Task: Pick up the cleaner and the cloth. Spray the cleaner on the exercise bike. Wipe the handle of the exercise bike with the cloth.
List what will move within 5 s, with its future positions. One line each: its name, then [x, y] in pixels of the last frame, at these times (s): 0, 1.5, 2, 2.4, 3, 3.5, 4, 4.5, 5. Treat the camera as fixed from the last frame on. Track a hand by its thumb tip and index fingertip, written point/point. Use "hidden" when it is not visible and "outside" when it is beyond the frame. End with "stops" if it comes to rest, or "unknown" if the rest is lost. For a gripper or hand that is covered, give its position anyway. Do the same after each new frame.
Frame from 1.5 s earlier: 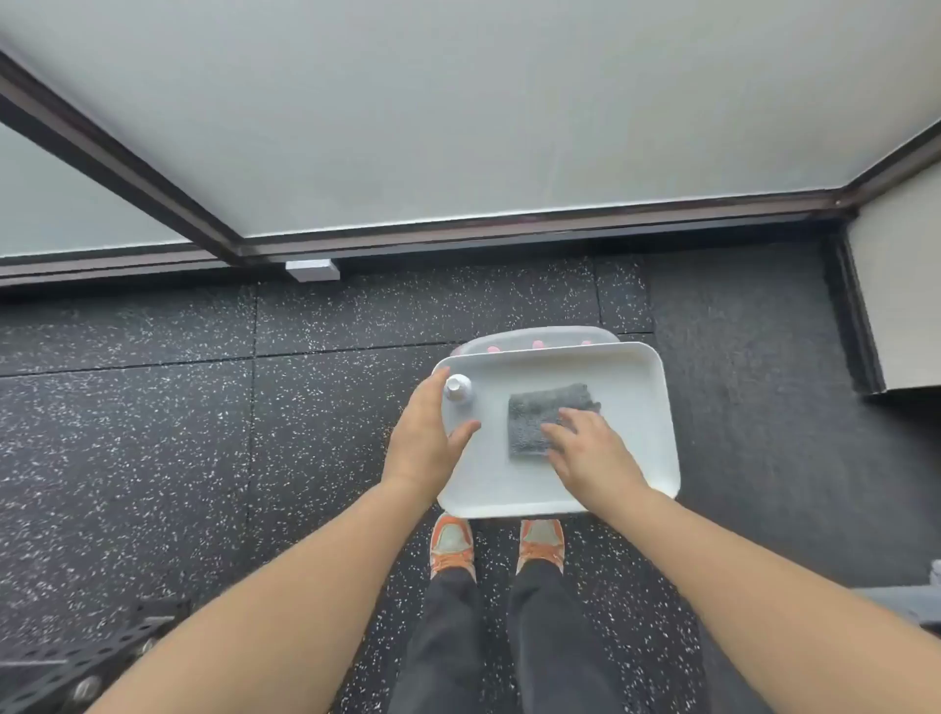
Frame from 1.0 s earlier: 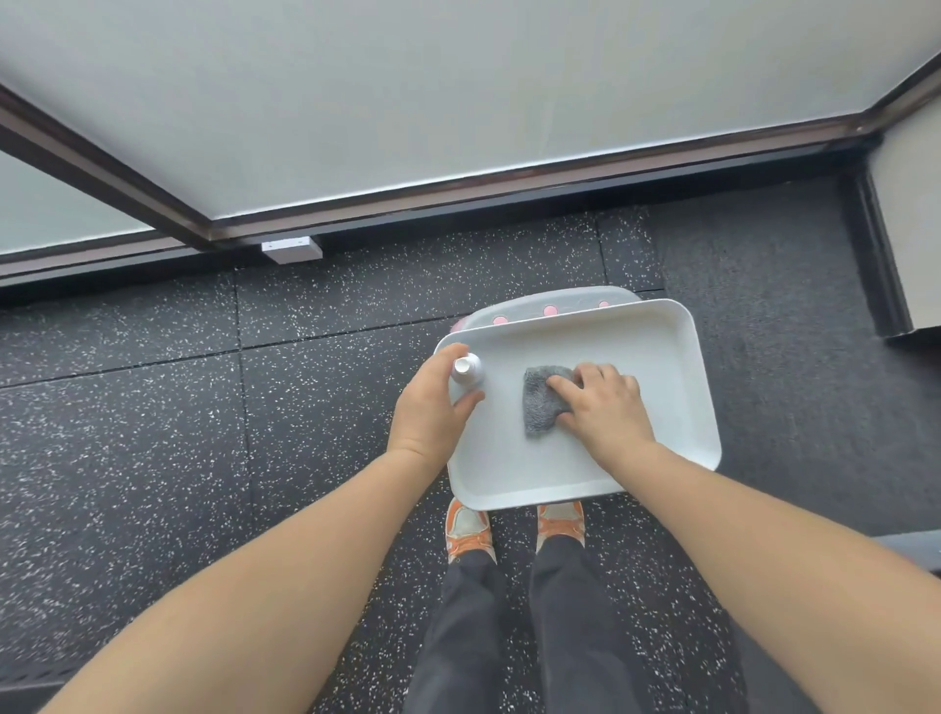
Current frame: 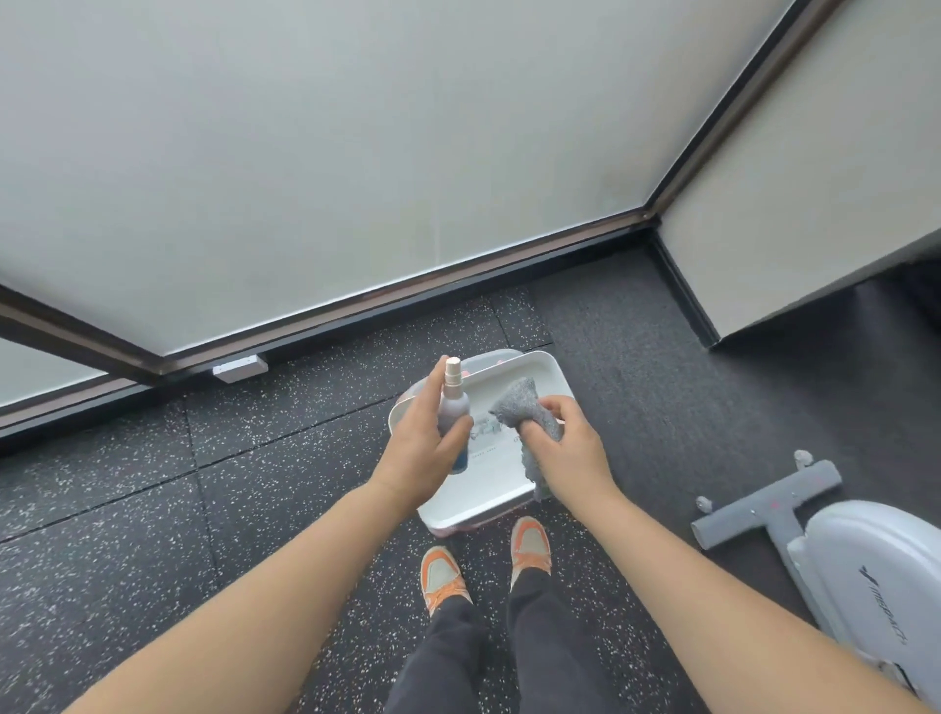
small clear spray bottle with white nozzle: [454, 414] outside outside outside outside outside outside outside outside
gray cloth: [526, 418] outside outside outside outside outside outside outside outside
left hand: [469, 414]/[452, 357] outside outside outside outside outside outside outside outside
right hand: [525, 422]/[532, 408] outside outside outside outside outside outside outside outside

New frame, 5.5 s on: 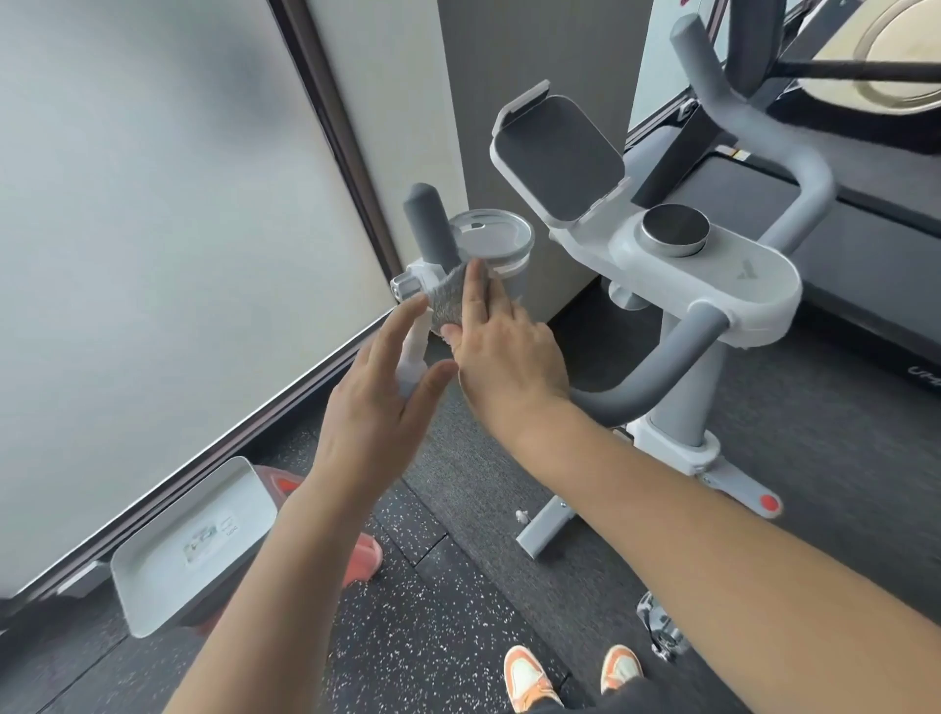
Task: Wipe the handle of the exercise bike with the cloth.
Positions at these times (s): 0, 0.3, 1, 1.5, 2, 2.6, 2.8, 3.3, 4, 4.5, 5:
small clear spray bottle with white nozzle: [412, 368] [427, 379] [461, 386] [505, 361] [522, 365] [460, 366] [453, 360] [391, 369] [398, 342] [537, 330] [744, 268]
gray cloth: [453, 297] [507, 376] [651, 353] [557, 418] [650, 325] [615, 382] [584, 360] [467, 316] [436, 299] [610, 414] [699, 351]
left hand: [452, 366]/[421, 301] [469, 379]/[439, 314] [500, 385]/[473, 316] [539, 355]/[500, 295] [546, 361]/[508, 294] [486, 361]/[444, 296] [483, 358]/[443, 288] [422, 368]/[386, 298] [429, 340]/[396, 266] [570, 330]/[540, 248] [762, 268]/[748, 183]
right hand: [447, 323]/[481, 255] [530, 413]/[533, 338] [671, 367]/[656, 325] [573, 434]/[563, 376] [670, 325]/[648, 301] [515, 391]/[513, 323] [468, 332]/[506, 258] [458, 328]/[512, 275] [456, 316]/[449, 245] [644, 418]/[605, 371] [737, 346]/[693, 314]

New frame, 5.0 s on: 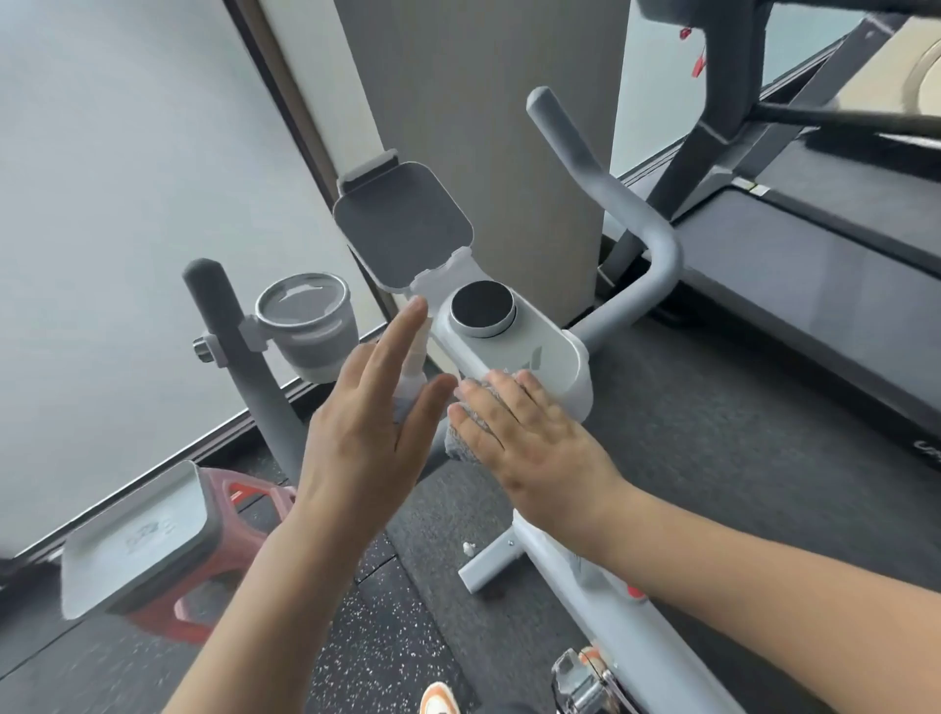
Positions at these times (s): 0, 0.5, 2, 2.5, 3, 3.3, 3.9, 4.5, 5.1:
small clear spray bottle with white nozzle: [410, 383] [527, 320] [610, 274] [595, 275] [593, 275] [579, 266] [562, 256] [597, 245] [586, 209]
gray cloth: [462, 440] [581, 350] [773, 236] [737, 231] [719, 232] [670, 267] [637, 297] [612, 300] [621, 247]
left hand: [444, 381]/[411, 301] [555, 319]/[536, 242] [633, 280]/[635, 231] [615, 284]/[618, 228] [614, 281]/[619, 223] [607, 269]/[604, 212] [591, 254]/[580, 194] [623, 246]/[615, 183] [607, 210]/[607, 149]
right hand: [501, 439]/[467, 400] [621, 367]/[581, 325] [805, 215]/[795, 192] [758, 216]/[752, 193] [741, 215]/[729, 198] [608, 297]/[591, 290] [586, 334]/[565, 315] [602, 317]/[586, 288] [630, 246]/[629, 204]

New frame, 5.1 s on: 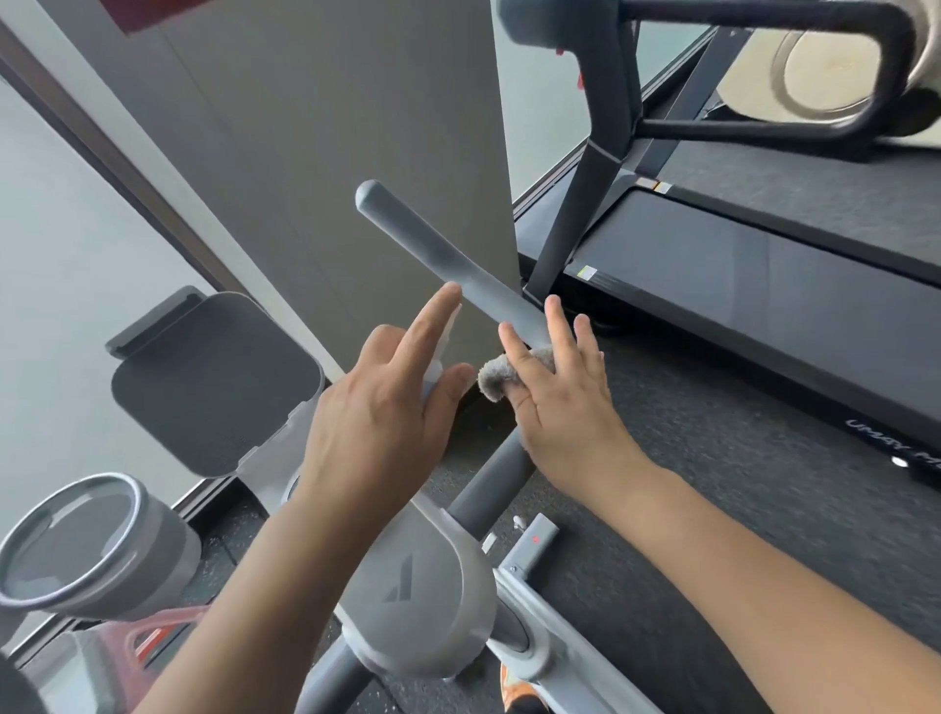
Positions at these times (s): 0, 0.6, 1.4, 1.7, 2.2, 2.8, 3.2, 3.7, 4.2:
small clear spray bottle with white nozzle: [434, 368] [387, 337] [367, 334] [376, 331] [364, 326] [347, 330] [369, 342] [394, 398] [332, 475]
gray cloth: [503, 374] [430, 272] [405, 260] [364, 234] [476, 313] [364, 230] [479, 303] [473, 434] [457, 448]
left hand: [461, 364]/[445, 285] [417, 332]/[395, 257] [399, 328]/[375, 255] [404, 327]/[382, 257] [394, 322]/[371, 248] [377, 326]/[354, 251] [403, 338]/[381, 256] [434, 394]/[411, 302] [379, 468]/[340, 369]
right hand: [512, 373]/[502, 318] [416, 273]/[435, 194] [394, 271]/[437, 179] [362, 238]/[396, 139] [475, 333]/[509, 273] [365, 245]/[369, 154] [476, 317]/[498, 249] [466, 439]/[483, 369] [463, 436]/[448, 399]

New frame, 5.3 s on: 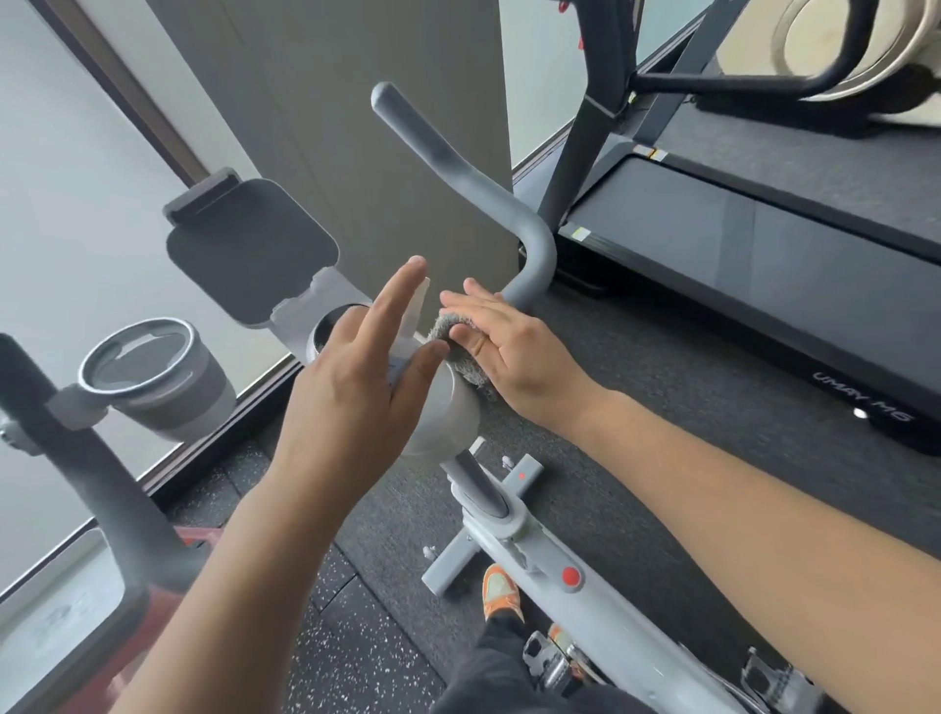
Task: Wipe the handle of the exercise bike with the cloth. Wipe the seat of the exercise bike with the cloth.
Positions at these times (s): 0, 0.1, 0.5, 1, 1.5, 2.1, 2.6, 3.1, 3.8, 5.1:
small clear spray bottle with white nozzle: [404, 347] [408, 367] [443, 420] [551, 552] outside outside hidden hidden outside hidden
gray cloth: [459, 343] [459, 352] [506, 410] [604, 609] outside outside outside outside outside outside
left hand: [440, 346]/[416, 264] [446, 363]/[421, 280] [480, 421]/[468, 333] [583, 572]/[608, 485] outside outside outside outside outside outside
right hand: [458, 328]/[443, 307] [462, 336]/[448, 311] [505, 374]/[501, 340] [613, 580]/[614, 554] outside outside outside outside outside outside

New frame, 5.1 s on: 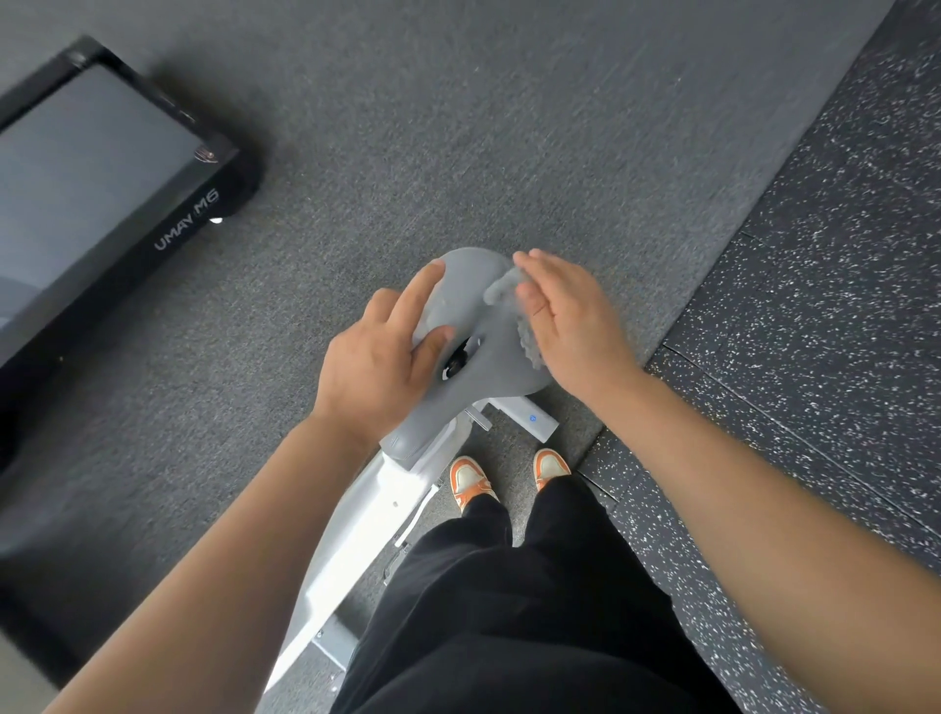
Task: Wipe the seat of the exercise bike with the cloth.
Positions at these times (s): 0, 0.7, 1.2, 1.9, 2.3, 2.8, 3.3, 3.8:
small clear spray bottle with white nozzle: hidden [398, 324] [390, 330] [359, 321] [340, 324] [340, 330] [385, 321] [388, 310]
gray cloth: [516, 308] [494, 305] [456, 271] [422, 264] [453, 398] [393, 312] [516, 281] [517, 309]
left hand: [445, 329]/[431, 264] [421, 325]/[401, 264] [415, 326]/[390, 264] [385, 315]/[354, 254] [368, 314]/[335, 252] [365, 323]/[334, 258] [409, 317]/[386, 252] [413, 307]/[388, 243]
right hand: [524, 283]/[522, 259] [508, 300]/[520, 259] [475, 253]/[485, 215] [437, 255]/[445, 245] [389, 449]/[399, 455] [401, 295]/[412, 288] [518, 248]/[526, 274] [533, 303]/[543, 278]

